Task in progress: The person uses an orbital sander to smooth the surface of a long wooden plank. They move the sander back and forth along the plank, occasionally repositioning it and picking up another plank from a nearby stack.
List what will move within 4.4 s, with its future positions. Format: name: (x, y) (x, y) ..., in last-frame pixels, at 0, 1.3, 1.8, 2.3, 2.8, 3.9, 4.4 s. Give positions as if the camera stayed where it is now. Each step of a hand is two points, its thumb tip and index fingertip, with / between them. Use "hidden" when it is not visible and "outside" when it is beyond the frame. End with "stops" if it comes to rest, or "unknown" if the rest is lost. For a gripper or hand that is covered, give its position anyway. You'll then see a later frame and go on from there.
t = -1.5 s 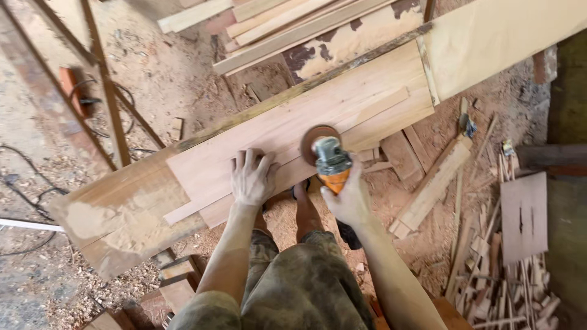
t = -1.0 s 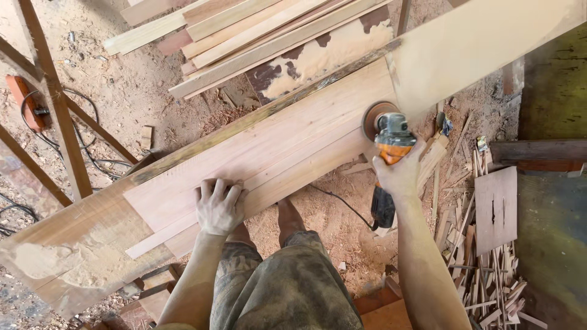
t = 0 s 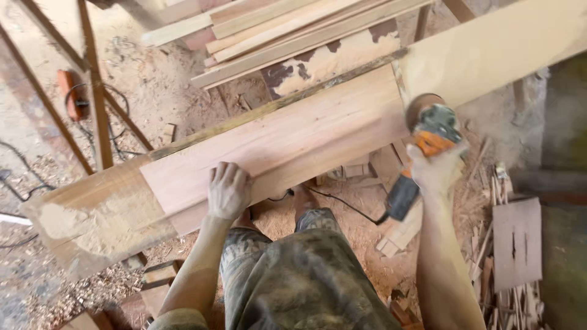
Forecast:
orange and black disc sander: (427, 147) (378, 164) (363, 155) (279, 198) (428, 140) (401, 171) (306, 195)
thin pinkish wood strip: (280, 159) (257, 168) (261, 165) (267, 165) (270, 163) (264, 168) (263, 171)
left hand: (252, 176)/(245, 173) (222, 191)/(219, 187) (219, 190)/(217, 188) (218, 193)/(216, 186) (221, 191)/(220, 182) (259, 171)/(267, 173) (250, 181)/(247, 172)
right hand: (412, 143)/(452, 129) (363, 167)/(397, 143) (351, 160)/(382, 134) (279, 212)/(296, 173) (411, 135)/(451, 118) (386, 179)/(422, 156) (300, 210)/(324, 171)

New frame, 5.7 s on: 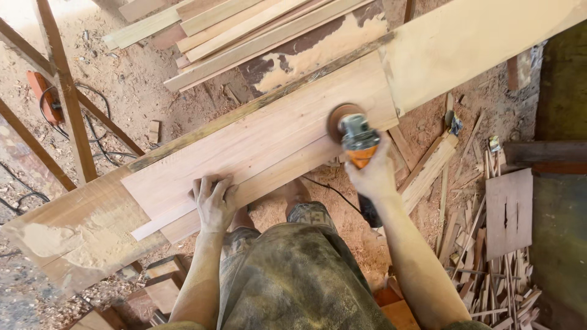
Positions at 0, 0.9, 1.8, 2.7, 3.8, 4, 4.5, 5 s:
orange and black disc sander: (360, 152) (382, 180) (405, 153) (349, 222) (342, 173) (381, 154) (334, 165) (302, 193)
thin pinkish wood strip: (257, 169) outside (24, 300) stops
thin tan wood strip: (264, 40) (264, 40) (308, 0) (252, 188) (265, 165) (261, 166) (271, 158) (257, 164)
left hand: (235, 185)/(232, 179) outside (228, 47)/(228, 34) (202, 196)/(193, 184) (212, 203)/(205, 198) stops
right hand: (350, 161)/(380, 128) (370, 181)/(428, 174) (392, 154)/(430, 143) (334, 225)/(372, 207) (332, 179)/(362, 151) (368, 159)/(406, 136) (323, 171)/(356, 144) (298, 205)/(318, 170)

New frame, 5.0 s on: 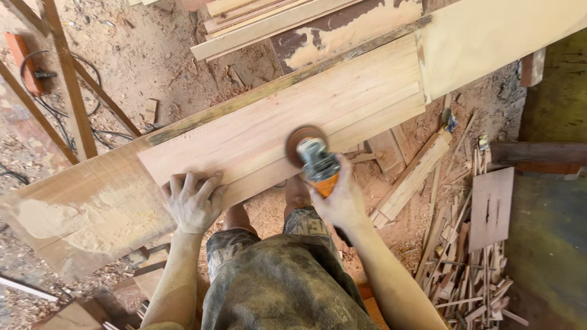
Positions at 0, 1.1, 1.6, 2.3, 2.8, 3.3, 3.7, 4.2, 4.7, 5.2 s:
orange and black disc sander: (322, 179) (386, 177) (313, 183) (427, 123) (291, 183) (419, 131) (442, 159) (442, 169) (428, 156) (354, 178)
thin tan wood strip: (293, 142) (301, 140) (299, 143) (297, 142) (301, 142) (292, 142) (293, 138) (214, 104) (293, 138) (285, 151)
left hand: (224, 185)/(220, 177) (235, 182)/(223, 166) (250, 169)/(246, 161) (244, 173)/(241, 166) (235, 175)/(236, 165) (233, 177)/(235, 165) (299, 148)/(291, 124) (256, 103)/(255, 110) (295, 148)/(285, 150) (267, 167)/(262, 155)
right hand: (316, 191)/(340, 155) (371, 182)/(412, 155) (307, 196)/(333, 161) (409, 118)/(473, 108) (288, 196)/(311, 157) (404, 128)/(451, 104) (433, 159)/(480, 145) (433, 166)/(477, 155) (415, 158)/(454, 131) (342, 187)/(374, 156)

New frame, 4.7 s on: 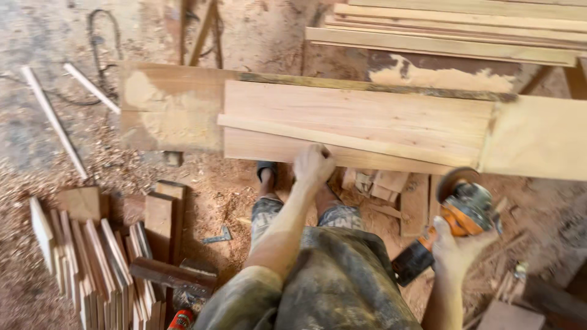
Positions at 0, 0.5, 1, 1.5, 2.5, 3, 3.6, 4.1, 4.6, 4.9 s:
orange and black disc sander: (454, 223) (375, 203) (384, 196) (451, 202) (479, 224) (366, 187) (443, 189) (349, 164) (328, 156) (422, 146)
thin tan wood strip: (341, 141) (329, 147) (321, 150) (322, 150) (324, 145) (332, 135) (321, 139) (332, 128) (328, 120) (325, 122)
left hand: (338, 149)/(329, 148) (307, 152)/(309, 140) (301, 151)/(301, 144) (297, 151)/(299, 144) (289, 146)/(300, 138) (299, 138)/(301, 127) (299, 142)/(300, 131) (300, 134)/(302, 124) (287, 134)/(292, 121) (286, 136)/(290, 124)
right hand: (440, 218)/(491, 213) (360, 205)/(403, 193) (370, 197)/(412, 184) (439, 192)/(492, 194) (469, 208)/(525, 223) (351, 192)/(392, 178) (430, 184)/(483, 179) (333, 167)/(373, 149) (320, 167)/(355, 140) (406, 148)/(453, 128)

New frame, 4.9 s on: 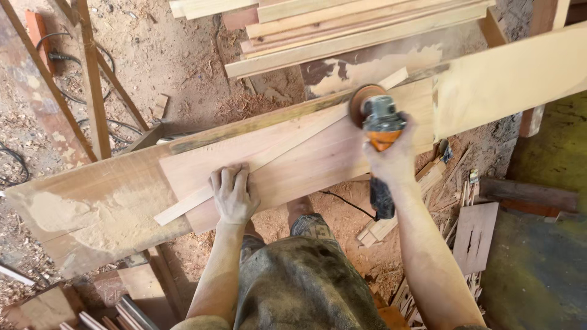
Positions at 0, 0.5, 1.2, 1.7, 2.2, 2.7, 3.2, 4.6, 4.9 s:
orange and black disc sander: (382, 138) (345, 153) hidden hidden hidden (407, 161) (424, 167) (417, 243) (318, 196)
thin tan wood strip: (282, 147) (279, 148) (273, 134) outside (18, 238) stops
thin pale yellow wood strip: hidden hidden hidden hidden hidden (355, 29) (362, 24) (303, 161) (311, 162)
left hand: (248, 176)/(247, 164) (247, 173)/(243, 165) (244, 163)/(237, 157) outside (68, 278)/(51, 284) (255, 93)/(251, 86) (281, 58)/(280, 45) (257, 173)/(252, 155) (246, 177)/(245, 166)
right hand: (368, 144)/(403, 112) (332, 159)/(360, 121) (402, 95)/(454, 70) unknown

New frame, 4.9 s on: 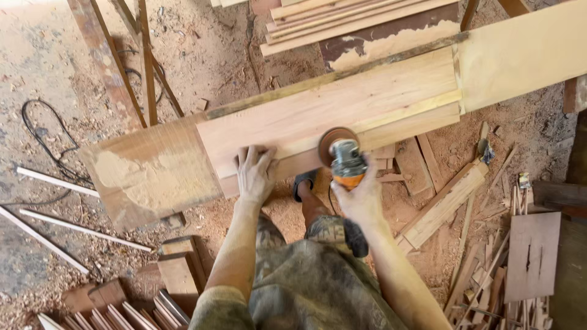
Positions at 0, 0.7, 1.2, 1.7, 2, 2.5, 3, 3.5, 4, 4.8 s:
orange and black disc sander: (349, 177) (417, 157) (471, 131) (374, 160) (321, 175) (439, 136) (493, 152) (439, 207) (418, 198) (388, 181)
thin pale yellow wood strip: (339, 134) (331, 137) (333, 135) (337, 134) (333, 134) (331, 132) (346, 130) (339, 83) (306, 143) (300, 138)
left hand: (277, 157)/(276, 146) (276, 164)/(275, 155) (271, 164)/(269, 157) (274, 164)/(274, 155) (268, 164)/(265, 156) (264, 164)/(264, 157) (328, 144)/(326, 131) (332, 86)/(325, 94) (288, 152)/(296, 154) (291, 152)/(288, 149)
right hand: (336, 183)/(369, 153) (401, 155)/(443, 137) (459, 124)/(504, 111) (360, 161)/(394, 137) (310, 183)/(341, 152) (422, 128)/(467, 111) (481, 145)/(529, 138) (428, 203)/(462, 197) (404, 196)/(443, 179) (372, 182)/(409, 159)

